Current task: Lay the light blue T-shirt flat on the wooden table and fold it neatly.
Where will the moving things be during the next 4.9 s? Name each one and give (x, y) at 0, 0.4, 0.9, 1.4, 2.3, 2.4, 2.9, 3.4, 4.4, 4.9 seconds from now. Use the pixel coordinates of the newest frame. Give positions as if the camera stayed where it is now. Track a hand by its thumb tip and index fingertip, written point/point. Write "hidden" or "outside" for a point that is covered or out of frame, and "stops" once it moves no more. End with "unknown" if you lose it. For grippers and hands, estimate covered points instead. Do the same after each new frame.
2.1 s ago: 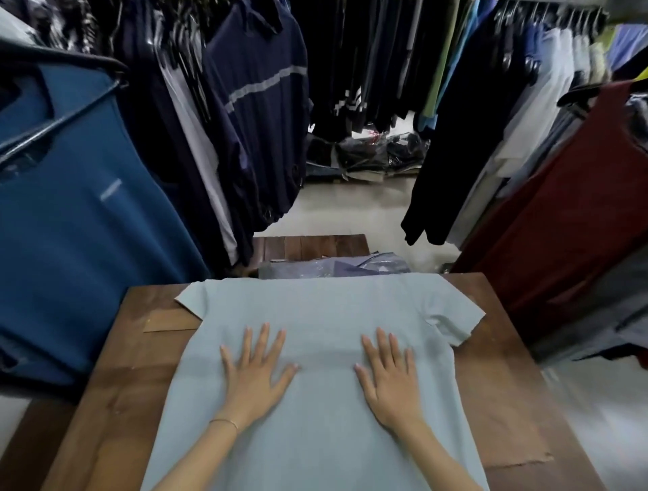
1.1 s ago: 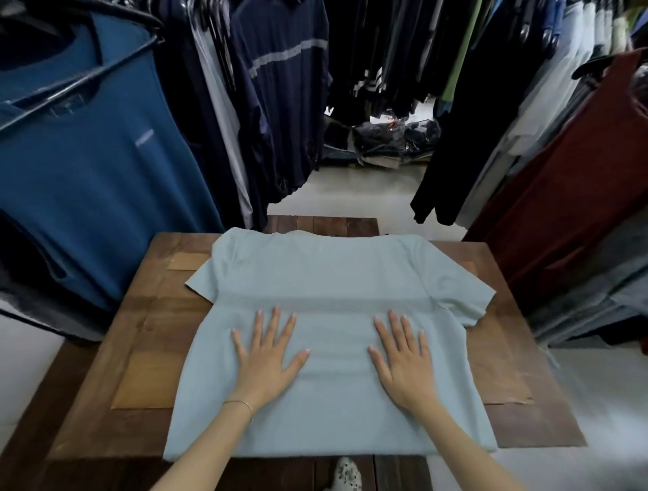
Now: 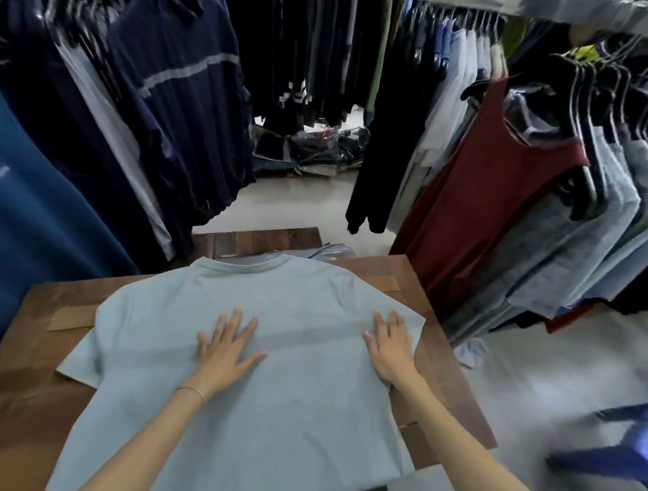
light blue T-shirt: (258, 380) (284, 377) (259, 384) (261, 380) (263, 373) (267, 370) (266, 373) (270, 374) (278, 365) (273, 369)
left hand: (263, 353)/(253, 312) (213, 331)/(206, 312) (110, 340)/(105, 352) (55, 344)/(39, 344) (64, 346)/(60, 342) (33, 381)/(30, 393) (75, 371)/(87, 382) (40, 411)/(24, 416) (236, 298)/(223, 273) (231, 373)/(227, 350)
right hand: (370, 329)/(379, 310) (388, 316)/(397, 297) (255, 314)/(266, 297) (263, 310)/(271, 292) (264, 295)/(265, 276) (210, 318)/(211, 296) (158, 369)/(162, 331) (155, 374)/(163, 336) (314, 285)/(321, 265) (272, 365)/(274, 344)

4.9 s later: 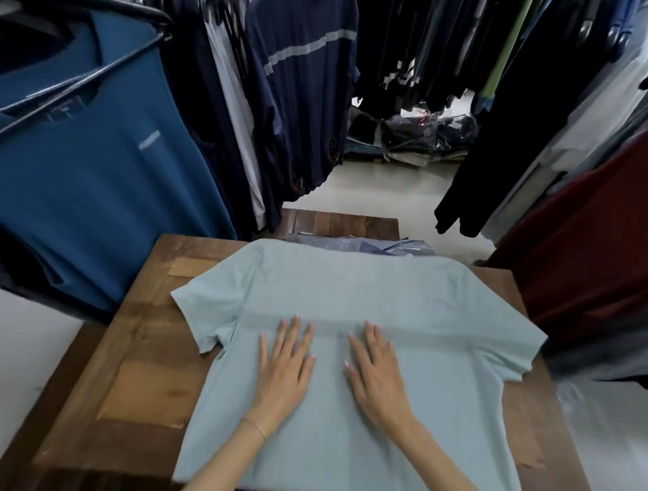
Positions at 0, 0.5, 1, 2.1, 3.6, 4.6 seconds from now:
light blue T-shirt: (349, 359) (350, 389) (345, 408) (342, 405) (355, 353) (359, 356)
left hand: (310, 352)/(308, 328) (188, 406)/(190, 377) (184, 467)/(174, 473) (222, 461)/(235, 430) (240, 302)/(237, 315) (192, 453)/(164, 481)
right hand: (350, 356)/(353, 335) (418, 414)/(427, 386) outside/(532, 489) (459, 478)/(457, 448) (266, 308)/(269, 295) (281, 297)/(268, 285)

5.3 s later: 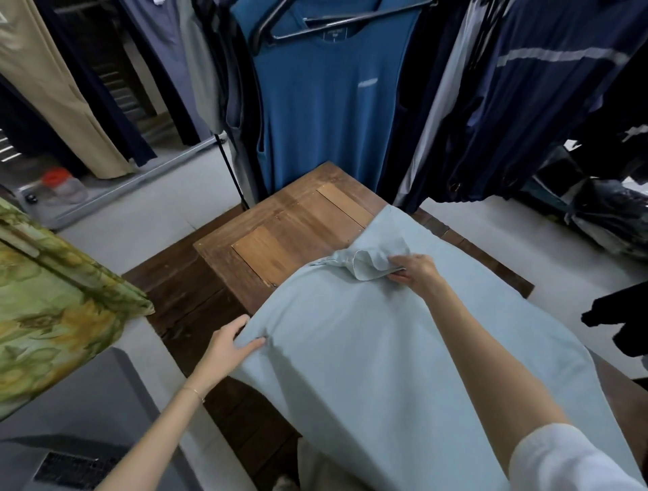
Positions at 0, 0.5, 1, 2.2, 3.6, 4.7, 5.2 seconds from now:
light blue T-shirt: (420, 359) (448, 391) (450, 399) (446, 372) (442, 366) (423, 369) (424, 372)
left hand: (268, 339)/(262, 337) (293, 375)/(292, 380) (314, 412)/(310, 413) (381, 289)/(400, 279) (456, 238)/(462, 240) (395, 339)/(404, 337) (404, 339)/(414, 343)
right hand: (386, 259)/(391, 260) (463, 285)/(458, 285) (462, 309)/(463, 317) (468, 310)/(482, 312) (497, 329)/(503, 329) (315, 400)/(312, 411) (315, 438)/(314, 436)

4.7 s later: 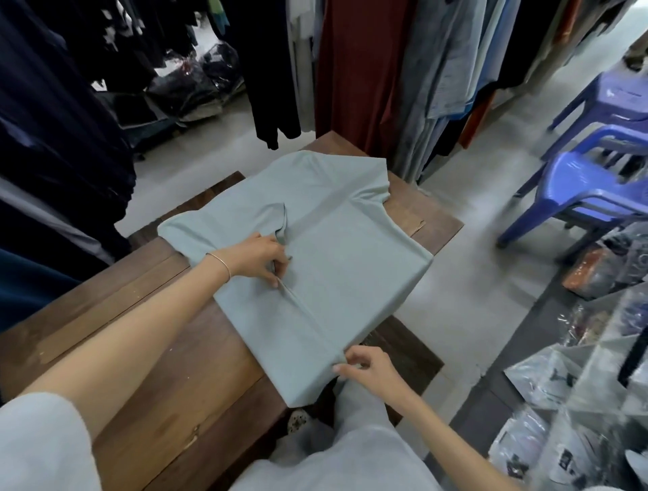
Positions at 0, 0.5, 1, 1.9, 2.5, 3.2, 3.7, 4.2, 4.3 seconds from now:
light blue T-shirt: (309, 263) (310, 263) (304, 255) (304, 242) (305, 242) (306, 241) (309, 246) stops
left hand: (280, 284)/(279, 275) (281, 275)/(285, 267) (196, 241)/(203, 232) (186, 191)/(208, 215) (226, 211)/(219, 228) (225, 199)/(223, 197) (186, 247)/(179, 241) (162, 207)/(157, 214) (170, 214)/(156, 222)
right hand: (332, 368)/(340, 373) (359, 371)/(358, 371) (345, 234)/(332, 233) (267, 202)/(269, 192) (253, 279)/(251, 249) (264, 246)/(285, 257) (255, 263)/(247, 249) stops

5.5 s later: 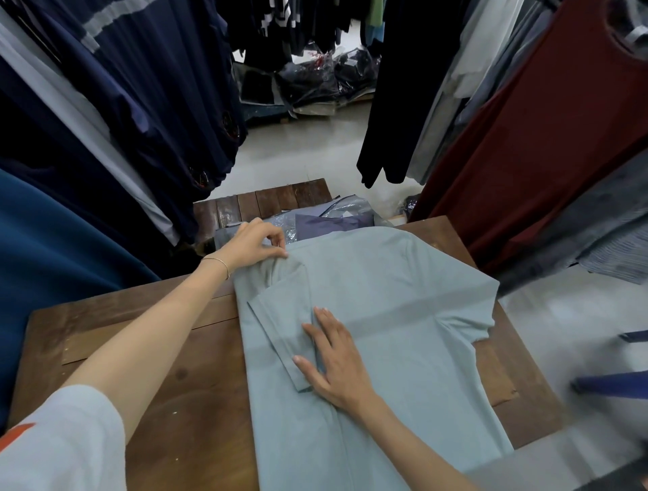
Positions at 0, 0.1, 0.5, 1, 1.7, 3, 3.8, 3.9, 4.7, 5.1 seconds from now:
light blue T-shirt: (367, 352) (366, 352) (367, 353) (368, 353) (362, 367) (363, 398) (365, 387) (360, 375) (379, 345) (366, 362)
left hand: (289, 257)/(279, 253) (289, 255)/(282, 252) (310, 271)/(301, 271) (308, 302)/(310, 282) (306, 308)/(309, 279) (335, 421)/(339, 418) (416, 321)/(423, 318) (429, 300)/(438, 300) (422, 260)/(430, 247) (426, 253)/(425, 248)
right hand: (297, 351)/(307, 322) (297, 351)/(306, 322) (295, 352)/(305, 324) (303, 349)/(303, 325) (348, 468)/(360, 412) outside (507, 461)/(514, 457) (506, 455)/(517, 452) (500, 443)/(504, 452) (462, 441)/(466, 440)

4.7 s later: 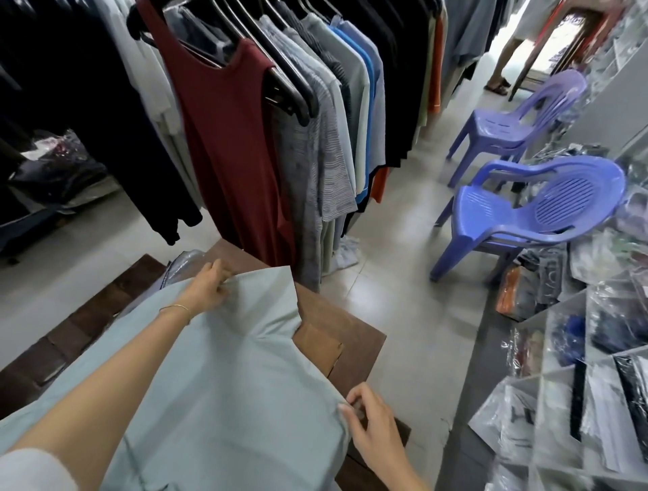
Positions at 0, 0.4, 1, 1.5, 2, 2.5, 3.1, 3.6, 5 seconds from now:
light blue T-shirt: (208, 405) (194, 438) outside outside outside outside outside outside (165, 468)
left hand: (221, 291)/(222, 275) (204, 289)/(202, 285) (87, 370)/(78, 377) (125, 449)/(136, 437) outside/(186, 490) outside outside outside (71, 438)/(81, 445)
right hand: (337, 403)/(347, 405) (314, 427)/(315, 425) outside outside outside outside outside outside (131, 305)/(120, 310)

